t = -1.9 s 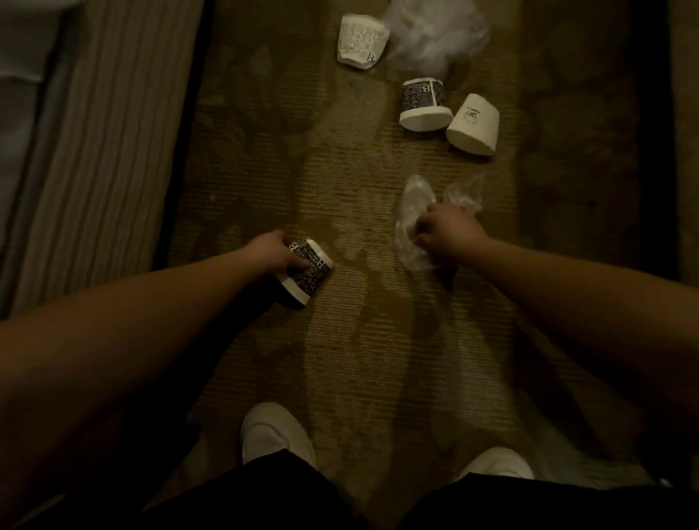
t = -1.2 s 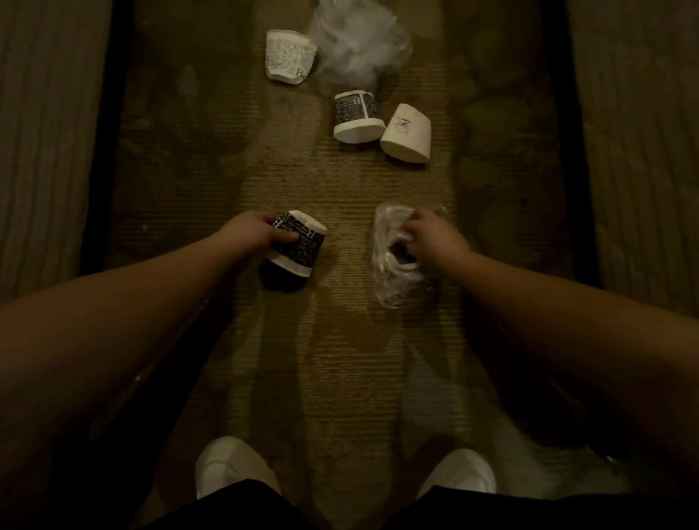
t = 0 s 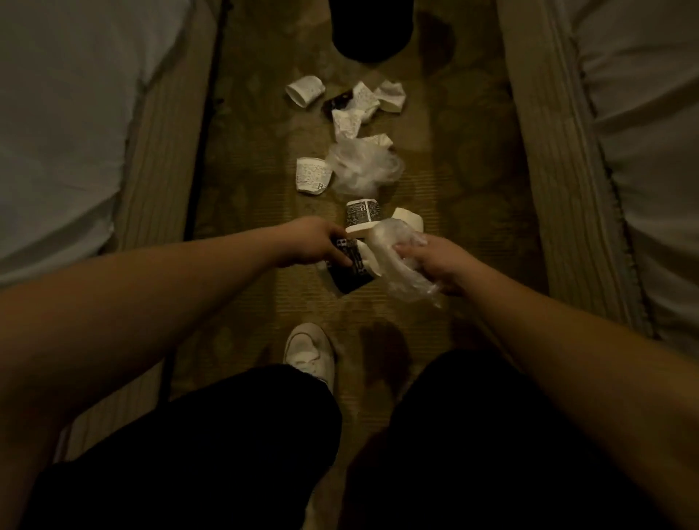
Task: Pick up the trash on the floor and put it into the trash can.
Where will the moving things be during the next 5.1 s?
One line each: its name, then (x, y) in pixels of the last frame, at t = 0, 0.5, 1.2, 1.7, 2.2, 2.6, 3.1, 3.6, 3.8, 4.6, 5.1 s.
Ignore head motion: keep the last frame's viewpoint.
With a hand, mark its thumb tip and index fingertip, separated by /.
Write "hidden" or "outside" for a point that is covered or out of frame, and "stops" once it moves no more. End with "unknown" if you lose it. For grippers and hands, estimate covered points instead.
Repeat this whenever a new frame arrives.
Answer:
black patterned paper cup: (352, 264) (352, 227) (362, 231) (334, 208) (300, 76) outside outside outside outside hidden hidden
clear plastic bag: (401, 260) (427, 224) (406, 251) (403, 228) (379, 95) outside outside outside outside outside outside
black patterned paper cup: (363, 214) (363, 214) (356, 209) (324, 186) (286, 52) outside outside outside outside hidden hidden
white paper cup with small logo: (408, 221) (408, 221) (409, 242) (412, 210) (396, 69) outside outside outside outside hidden hidden
left hand: (348, 262)/(353, 242) (352, 223)/(348, 222) (364, 220)/(350, 215) (331, 204)/(327, 199) (297, 70)/(288, 66) outside outside outside outside outside (312, 158)/(309, 147)
right hand: (394, 247)/(394, 249) (411, 213)/(427, 195) (401, 233)/(418, 222) (404, 205)/(428, 200) (386, 64)/(407, 61) outside outside outside outside outside (370, 179)/(361, 150)

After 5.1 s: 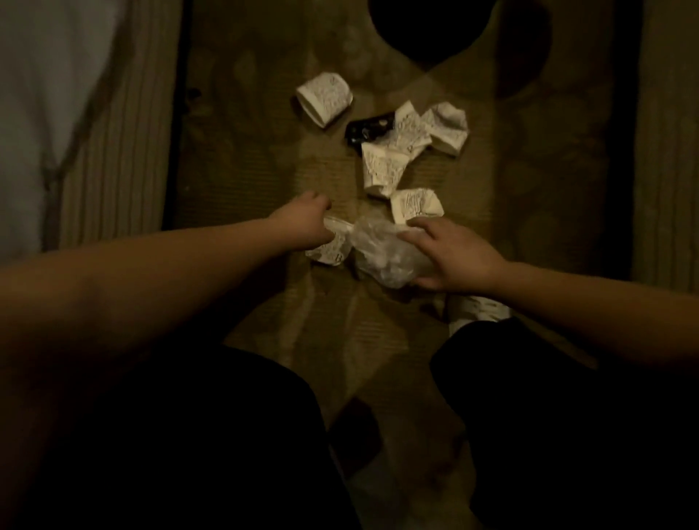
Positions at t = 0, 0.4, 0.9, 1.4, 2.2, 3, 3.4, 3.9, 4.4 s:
white doodle-print paper cup: (332, 243) (330, 253) (334, 256) (341, 234) (369, 183) (387, 193) (381, 183) outside outside
crumpled translucent plastic bag: (388, 251) (395, 272) (421, 291) (493, 195) (414, 228) (492, 222) (488, 193) outside outside
crushed doodle-print paper cup: (416, 204) (416, 204) (416, 204) (416, 204) hidden (462, 228) (455, 204) outside hidden
flattened doodle-print paper cup: (382, 169) (382, 169) (382, 169) (382, 169) (382, 169) (382, 163) (376, 148) outside outside
left hand: (333, 233)/(327, 204) (331, 257)/(324, 223) (332, 254)/(327, 227) (341, 228)/(341, 212) (368, 174)/(365, 160) (391, 177)/(360, 166) (382, 170)/(368, 156) outside outside
right hand: (412, 283)/(403, 231) (419, 287)/(407, 272) (438, 303)/(429, 288) (491, 199)/(491, 191) (416, 229)/(427, 198) (486, 221)/(482, 216) (483, 184)/(481, 182) outside outside

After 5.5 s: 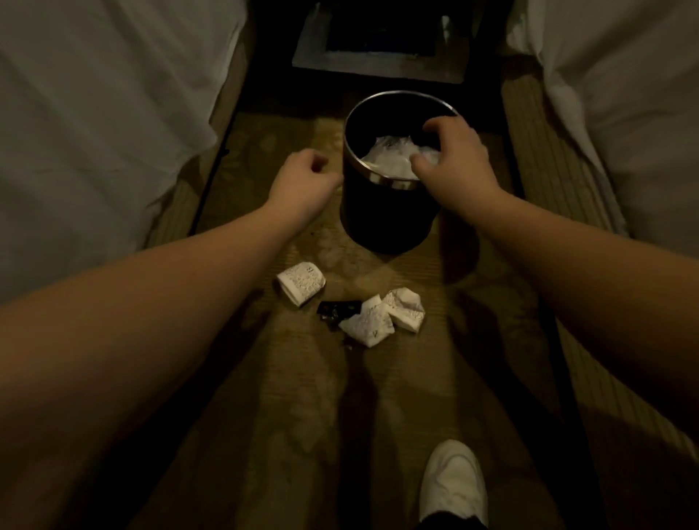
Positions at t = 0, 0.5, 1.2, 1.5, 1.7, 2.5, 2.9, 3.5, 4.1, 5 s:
flattened doodle-print paper cup: (368, 322) (368, 322) (368, 322) (365, 320) (361, 322) (428, 318) (425, 318) (403, 298) (387, 311) (389, 300)
crumpled doodle-print paper cup: (405, 309) (405, 309) (405, 309) (405, 309) (405, 309) (405, 309) (405, 309) (405, 309) (412, 304) (416, 293)
white doodle-print paper cup: (301, 283) (301, 283) (301, 283) (301, 283) (301, 283) (301, 283) (301, 283) (301, 283) (301, 283) (322, 281)
black snack wrapper: (339, 311) (339, 311) (348, 308) (344, 340) (344, 343) (364, 371) (371, 367) (344, 346) (300, 277) (314, 273)
left hand: (340, 170)/(326, 153) (307, 346)/(306, 345) (342, 302)/(336, 293) (337, 320)/(334, 316) (338, 331)/(334, 327) (354, 365)/(353, 360) (361, 361)/(361, 351) (338, 334)/(337, 331) (295, 274)/(293, 271) (305, 272)/(292, 261)
right hand: (414, 150)/(426, 120) (407, 352)/(409, 346) (384, 332)/(401, 326) (371, 328)/(385, 327) (371, 333)/(379, 332) (440, 325)/(442, 319) (438, 325)/(438, 319) (415, 302)/(416, 296) (394, 316)/(408, 309) (398, 307)/(405, 294)

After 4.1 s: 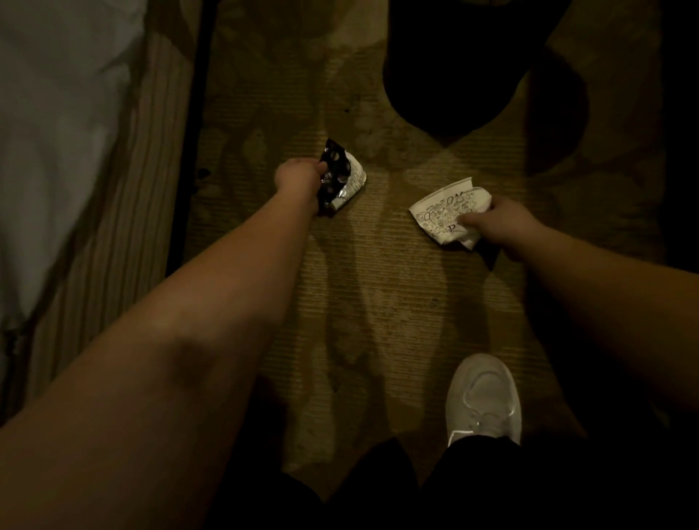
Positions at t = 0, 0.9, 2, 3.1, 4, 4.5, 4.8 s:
flattened doodle-print paper cup: (444, 213) (450, 199) outside hidden hidden hidden hidden
crumpled doodle-print paper cup: (478, 203) (498, 187) hidden hidden hidden hidden hidden
white doodle-print paper cup: (349, 180) (361, 177) outside hidden hidden hidden hidden
black snack wrapper: (333, 173) (351, 167) outside outside hidden hidden hidden
left hand: (326, 170)/(324, 166) (339, 165)/(321, 151) outside unknown
right hand: (454, 220)/(472, 210) (462, 209)/(471, 191) outside unknown

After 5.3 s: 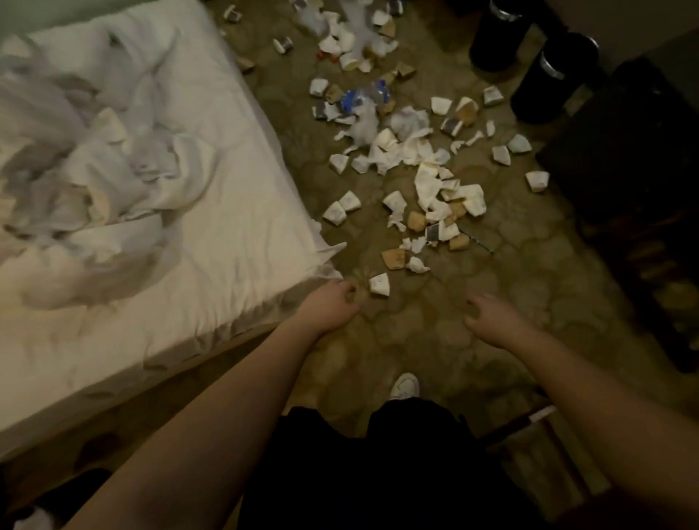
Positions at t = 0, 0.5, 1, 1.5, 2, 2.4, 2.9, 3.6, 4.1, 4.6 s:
white smiley-logo paper cup: (379, 284) (379, 284) (379, 284) (379, 284) (390, 272) (394, 264) (394, 265) (391, 262) (406, 254) (409, 252)
brown paper cup: (393, 258) (393, 258) (393, 258) (393, 258) (393, 258) (402, 255) (401, 257) (398, 254) (415, 247) (419, 245)
crumpled white tissue: (417, 266) (417, 266) (417, 266) (417, 266) (416, 266) (422, 264) (422, 267) (413, 256) (433, 268) (458, 260)
left hand: (365, 298)/(355, 300) (381, 250)/(377, 254) (386, 262)/(382, 261) (385, 286)/(379, 274) (389, 267)/(388, 262) (396, 260)/(393, 251) (396, 263)/(393, 251) (392, 259)/(391, 252) (410, 250)/(409, 242) (413, 250)/(414, 242)
right hand: (462, 317)/(469, 299) (466, 282)/(471, 280) (433, 268)/(435, 265) (422, 272)/(416, 259) (421, 266)/(420, 261) (427, 264)/(423, 259) (426, 267)/(420, 261) (416, 250)/(414, 244) (436, 263)/(431, 258) (464, 258)/(458, 253)

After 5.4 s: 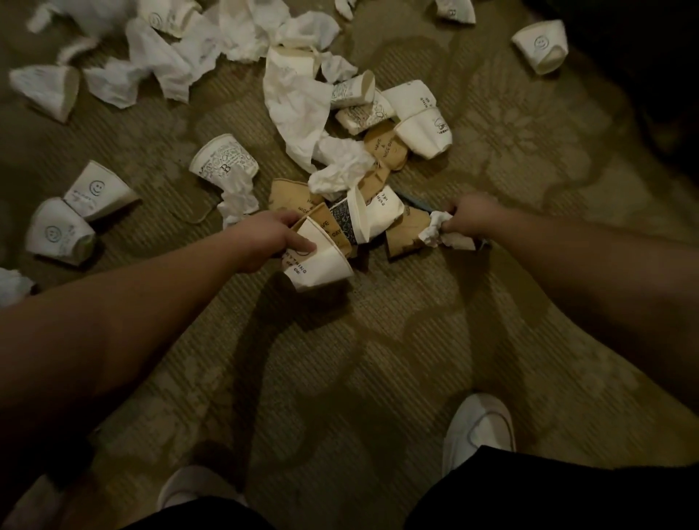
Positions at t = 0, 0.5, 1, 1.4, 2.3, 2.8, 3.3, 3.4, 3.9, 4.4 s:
white smiley-logo paper cup: (316, 258) (336, 204) (357, 2) hidden hidden outside outside outside outside outside
brown paper cup: (330, 227) (350, 166) outside hidden hidden outside outside outside hidden hidden
crumpled white tissue: (437, 228) (474, 183) outside hidden hidden outside outside outside hidden hidden
crumpled white tissue: (459, 239) (493, 204) outside hidden hidden outside outside outside hidden hidden
blue wrapped straw: (428, 210) (474, 161) hidden hidden hidden outside outside outside hidden hidden
left hand: (312, 251)/(320, 229) (330, 192)/(339, 174) outside unknown
right hand: (440, 229)/(448, 225) (478, 182)/(486, 183) outside unknown

